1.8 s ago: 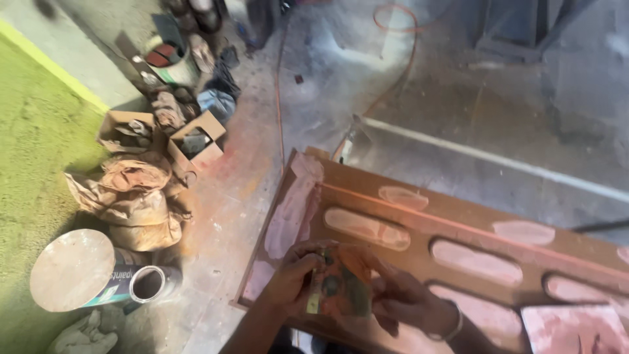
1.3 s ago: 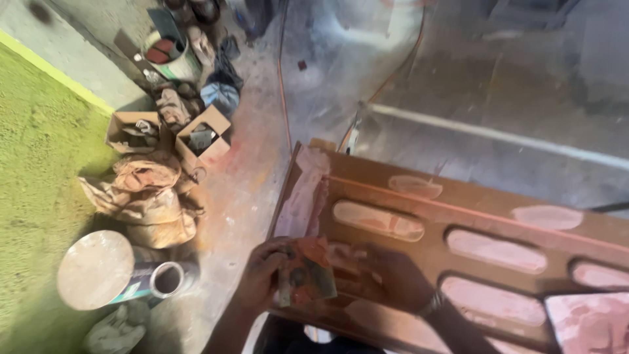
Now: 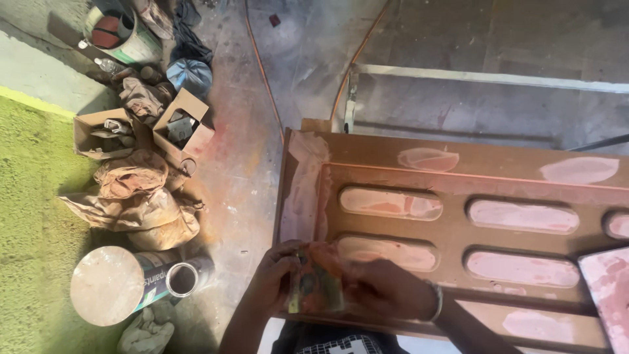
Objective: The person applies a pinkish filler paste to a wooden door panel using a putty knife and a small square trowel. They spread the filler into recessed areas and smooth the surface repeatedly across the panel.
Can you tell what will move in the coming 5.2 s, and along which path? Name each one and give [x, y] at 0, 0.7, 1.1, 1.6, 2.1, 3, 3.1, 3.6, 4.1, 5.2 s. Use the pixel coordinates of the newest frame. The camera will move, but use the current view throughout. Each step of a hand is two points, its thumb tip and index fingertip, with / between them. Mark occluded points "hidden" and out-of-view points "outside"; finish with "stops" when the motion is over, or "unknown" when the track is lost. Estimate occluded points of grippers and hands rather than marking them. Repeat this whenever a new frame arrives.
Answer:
square metal trowel smeared with filler: [316, 281] [298, 282] [281, 274] [282, 271] [308, 288] outside outside outside outside [262, 238]
small putty knife blade: [332, 264] [325, 180] [321, 172] [325, 178] [340, 252] [402, 353] [402, 353] outside outside [296, 144]
left hand: [295, 262]/[304, 247] [270, 268]/[281, 253] [255, 265]/[269, 251] [259, 260]/[275, 246] [282, 270]/[294, 256] [335, 327]/[356, 318] [342, 329]/[362, 320] outside outside [238, 235]/[249, 221]
right hand: [358, 298]/[350, 288] [331, 199]/[330, 177] [311, 178]/[325, 170] [317, 196]/[316, 170] [346, 246]/[329, 228] outside/[380, 345] outside outside outside [304, 150]/[294, 132]

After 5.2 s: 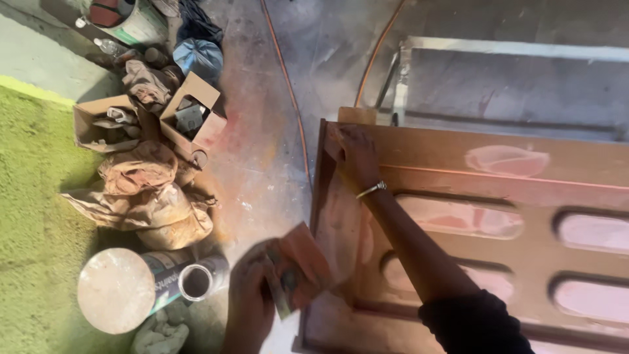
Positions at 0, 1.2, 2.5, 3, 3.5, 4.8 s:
square metal trowel smeared with filler: [298, 268] [331, 322] outside outside outside outside
small putty knife blade: [334, 144] [347, 236] [343, 212] [327, 223] [324, 221] outside
left hand: [268, 265]/[281, 245] [296, 317]/[311, 293] outside/[272, 352] outside/[258, 343] outside outside
right hand: [343, 151]/[332, 129] [370, 269]/[345, 247] [355, 240]/[347, 237] [339, 220]/[326, 202] [329, 241]/[317, 227] outside

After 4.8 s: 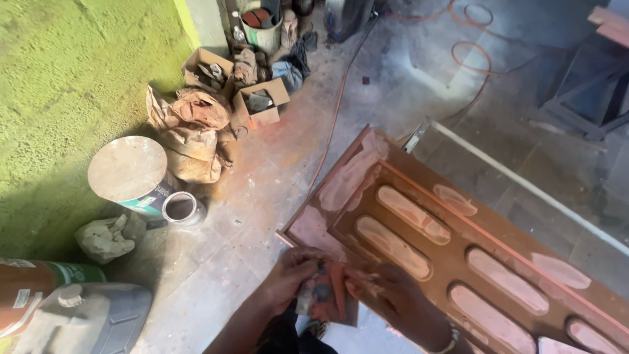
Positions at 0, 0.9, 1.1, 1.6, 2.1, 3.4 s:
square metal trowel smeared with filler: [329, 293] [281, 230] [266, 236] [243, 261] [286, 280] [273, 278]
small putty knife blade: [362, 282] [304, 217] [338, 188] [289, 234] [315, 240] [306, 225]
left hand: [318, 268]/[330, 262] [261, 220]/[270, 214] [246, 228]/[256, 221] [223, 257]/[235, 247] [267, 266]/[280, 256] [247, 278]/[253, 264]
right hand: [366, 299]/[354, 279] [309, 221]/[309, 215] [334, 197]/[331, 189] [286, 250]/[285, 238] [334, 250]/[308, 235] [321, 238]/[299, 231]

